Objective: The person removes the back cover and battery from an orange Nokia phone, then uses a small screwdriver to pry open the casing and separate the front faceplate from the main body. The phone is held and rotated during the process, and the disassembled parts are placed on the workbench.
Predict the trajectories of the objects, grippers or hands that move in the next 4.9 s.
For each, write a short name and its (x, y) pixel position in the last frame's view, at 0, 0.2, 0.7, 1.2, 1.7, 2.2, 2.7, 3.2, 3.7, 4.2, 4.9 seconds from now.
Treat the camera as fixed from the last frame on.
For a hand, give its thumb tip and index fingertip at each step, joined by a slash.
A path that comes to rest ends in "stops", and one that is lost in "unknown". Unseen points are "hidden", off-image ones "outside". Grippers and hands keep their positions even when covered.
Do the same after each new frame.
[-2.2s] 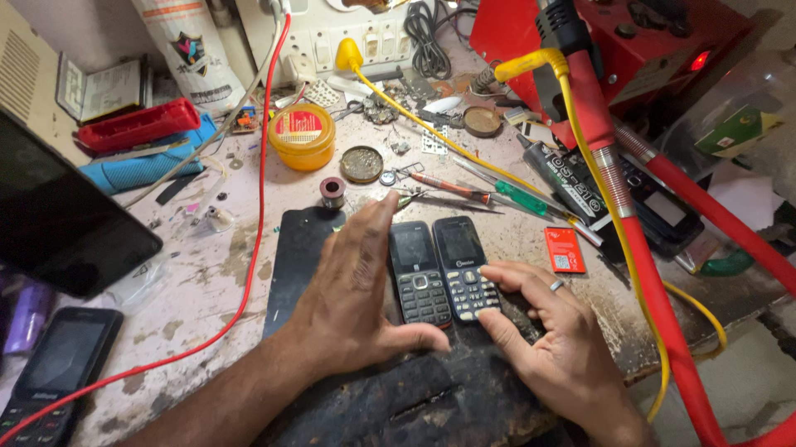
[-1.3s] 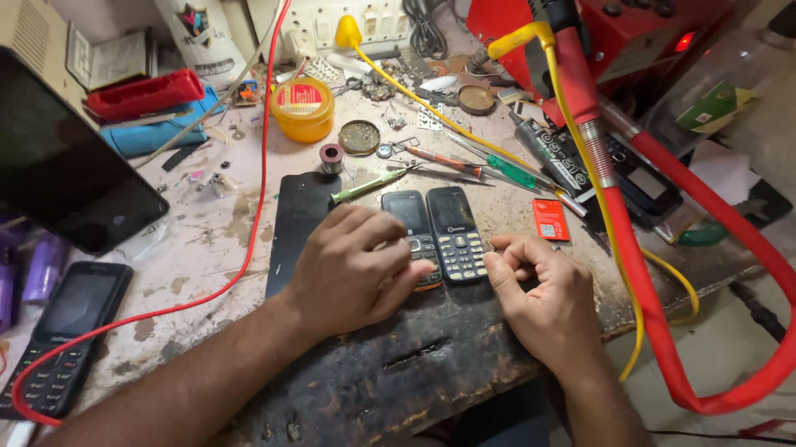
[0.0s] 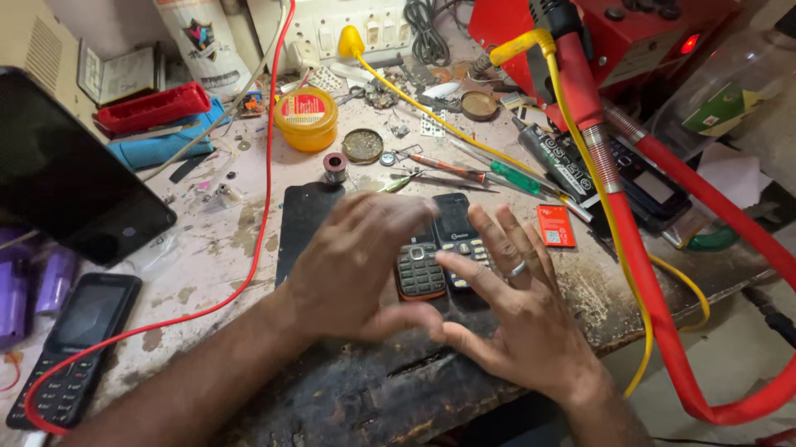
black and orange keypad phone: (419, 256) (419, 256) (419, 256) (412, 237) (400, 216) (391, 205) (388, 206) (445, 212) (434, 226) (416, 206) (410, 218)
orange back cover: hidden hidden hidden hidden (405, 209) (398, 206) (398, 208) (452, 218) (455, 238) (430, 191) (421, 202)
dark phone with white keys: (461, 241) (461, 241) (461, 241) (513, 218) (502, 210) stops
left hand: (439, 335)/(423, 209) (454, 351)/(410, 175) (445, 350)/(406, 180) (437, 304)/(394, 181) (439, 299)/(373, 151) (392, 211)/(366, 151) (400, 238)/(374, 151) (407, 247)/(415, 231) (432, 289)/(440, 208) (385, 209)/(354, 151) (430, 247)/(407, 174)
right hand: (441, 334)/(446, 259) (441, 320)/(485, 219) (442, 323)/(490, 208) (492, 261)/(518, 220) (419, 271)/(411, 207) (433, 267)/(410, 215) (422, 268)/(411, 214) (470, 222)/(482, 181) (488, 214)/(481, 183) (448, 245)/(450, 204) (453, 246)/(447, 206)

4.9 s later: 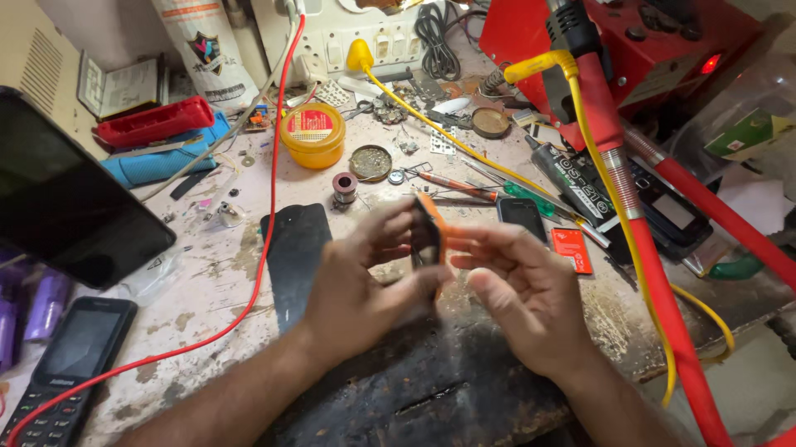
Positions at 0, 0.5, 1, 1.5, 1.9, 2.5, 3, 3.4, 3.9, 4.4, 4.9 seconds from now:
black and orange keypad phone: (428, 246) (446, 251) (436, 251) (440, 255) (442, 258) (449, 275) (458, 282) (385, 206) (388, 224) (387, 225) (374, 213)
orange back cover: (438, 227) (468, 235) (469, 234) (456, 249) (463, 257) (487, 274) (490, 288) (476, 253) (457, 247) stops
metal tweezers: (463, 200) (463, 200) (463, 200) (463, 200) (463, 200) (463, 200) (463, 200) (463, 200) (463, 200) (463, 200) (426, 188)
left hand: (448, 275)/(423, 198) (464, 302)/(445, 197) (453, 288)/(440, 201) (443, 300)/(451, 223) (443, 307)/(453, 229) (434, 302)/(454, 233) (440, 309)/(469, 239) (387, 218)/(386, 170) (360, 207)/(401, 192) (389, 234)/(400, 194) (382, 218)/(383, 192)
right hand: (472, 274)/(464, 230) (477, 270)/(478, 207) (469, 257)/(455, 206) (454, 284)/(460, 220) (458, 281)/(464, 223) (496, 258)/(472, 244) (499, 270)/(490, 257) (539, 256)/(512, 246) (464, 292)/(474, 272) (495, 230)/(500, 217) (453, 193)/(452, 180)

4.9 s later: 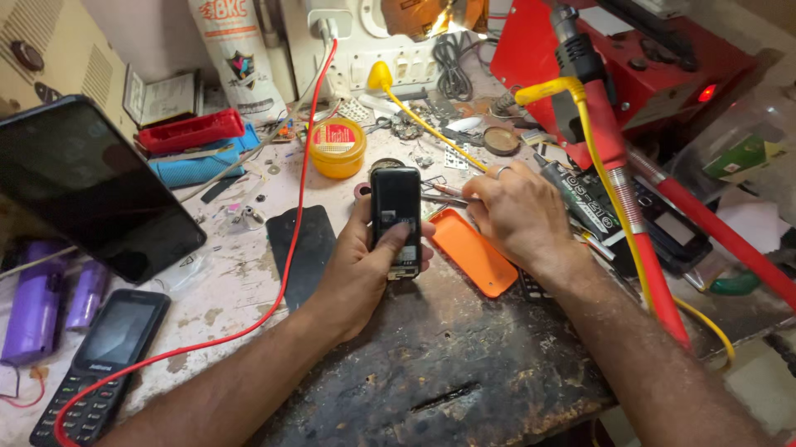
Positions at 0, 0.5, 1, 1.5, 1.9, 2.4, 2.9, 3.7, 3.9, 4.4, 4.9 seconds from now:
black and orange keypad phone: (397, 221) (397, 222) (396, 231) (396, 226) (377, 210) (420, 223) (409, 283) (390, 267) stops
small light green screwdriver: (414, 225) (414, 225) (414, 225) (414, 225) (414, 225) (414, 225) (414, 225) (465, 187) (471, 192) (455, 200) (445, 201)
metal tweezers: (448, 199) (449, 197) hidden hidden hidden hidden (474, 253) stops
left hand: (404, 225)/(406, 202) (382, 226)/(402, 192) (384, 240)/(400, 192) (381, 218)/(403, 197) (353, 200)/(370, 168) (426, 237)/(387, 188) (416, 315)/(392, 256) (384, 296)/(376, 230) stops
right hand: (469, 206)/(469, 194) (464, 212)/(464, 194) (614, 246)/(620, 237) (630, 305)/(630, 290) (612, 297)/(609, 278) (493, 264)/(491, 251) (480, 199)/(476, 191) (464, 195)/(496, 144) (475, 206)/(507, 159) (457, 213)/(482, 172) (440, 218)/(462, 169)

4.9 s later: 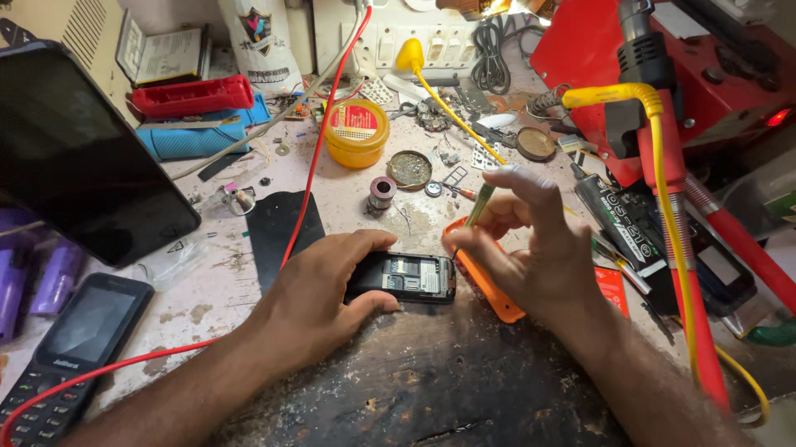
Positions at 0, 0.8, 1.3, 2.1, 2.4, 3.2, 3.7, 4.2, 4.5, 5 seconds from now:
black and orange keypad phone: (402, 277) (407, 298) (406, 300) (408, 296) (407, 298) (394, 278) stops
small light green screwdriver: (476, 212) (478, 225) (484, 235) (480, 253) (482, 248) (478, 248) (475, 252) (471, 261) (478, 258) (468, 263)
left hand: (394, 307)/(388, 237) (400, 331)/(398, 264) (399, 337)/(399, 274) (396, 335)/(405, 269) (398, 335)/(405, 269) (384, 310)/(385, 249) stops
right hand: (463, 226)/(497, 176) (456, 259)/(489, 195) (468, 255)/(503, 207) (481, 279)/(511, 233) (476, 274)/(508, 219) (467, 275)/(499, 219) (449, 283)/(498, 226) (449, 278)/(495, 231) (451, 277)/(501, 228) (463, 282)/(481, 237)

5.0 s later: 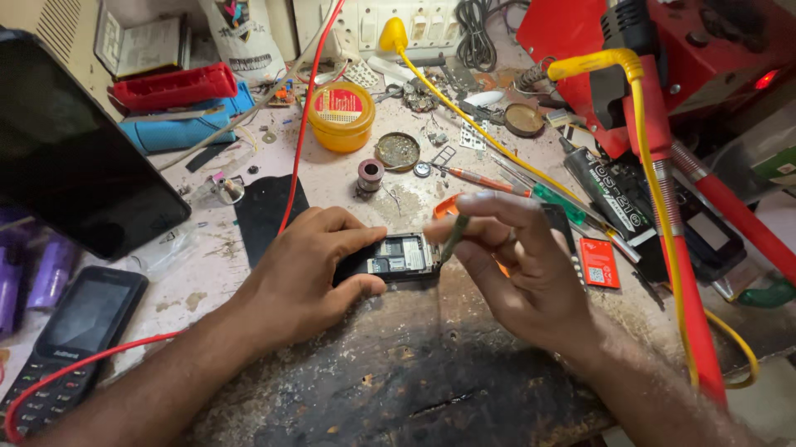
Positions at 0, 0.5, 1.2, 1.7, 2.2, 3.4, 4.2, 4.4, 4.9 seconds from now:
black and orange keypad phone: (387, 258) (388, 257) (386, 261) (386, 261) (394, 267) (406, 282) stops
small light green screwdriver: (455, 235) (453, 230) (459, 232) (457, 228) (478, 212) (453, 228) (436, 235) (423, 250) (431, 241)
left hand: (382, 290)/(380, 232) (382, 291)/(380, 232) (381, 295)/(378, 237) (382, 295)/(379, 235) (390, 305)/(383, 227) (408, 324)/(397, 236) (411, 320)/(389, 244) (407, 322)/(384, 245) (409, 323)/(392, 247)
right hand: (453, 257)/(469, 210) (455, 258)/(471, 204) (452, 259)/(473, 201) (453, 264)/(470, 188) (468, 234)/(507, 169) (438, 253)/(488, 202) (424, 259)/(452, 221) (430, 258)/(453, 220) (435, 258)/(453, 218)

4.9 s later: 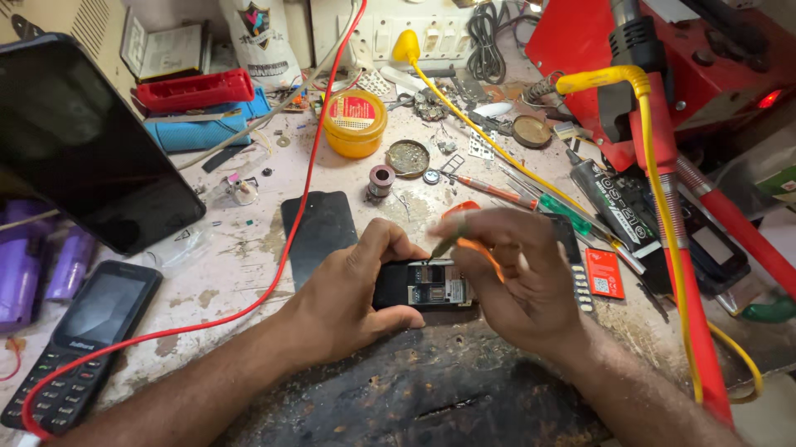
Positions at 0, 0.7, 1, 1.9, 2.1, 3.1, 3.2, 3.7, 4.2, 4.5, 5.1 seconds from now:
black and orange keypad phone: (423, 284) (423, 284) (422, 282) (420, 278) (420, 278) (422, 279) (422, 279) (423, 276) (436, 280) (437, 266) (423, 265)
small light green screwdriver: (446, 243) (445, 245) (456, 226) (459, 250) (446, 263) (455, 256) (445, 258) (440, 261) (518, 193) (549, 173) (548, 173)
left hand: (421, 324)/(406, 249) (419, 323)/(403, 247) (420, 320)/(401, 246) (419, 312)/(400, 246) (417, 311)/(399, 247) (415, 316)/(420, 286) (414, 317)/(420, 285) (420, 317)/(416, 291) (427, 302)/(422, 281) (430, 253)/(421, 245) (419, 231)/(415, 230)
right hand: (450, 260)/(469, 221) (438, 266)/(470, 218) (451, 256)/(481, 194) (448, 283)/(476, 221) (436, 293)/(475, 231) (449, 269)/(476, 221) (452, 279)/(469, 225) (443, 290)/(457, 230) (494, 213)/(564, 147) (530, 193)/(608, 128) (528, 195)/(596, 128)

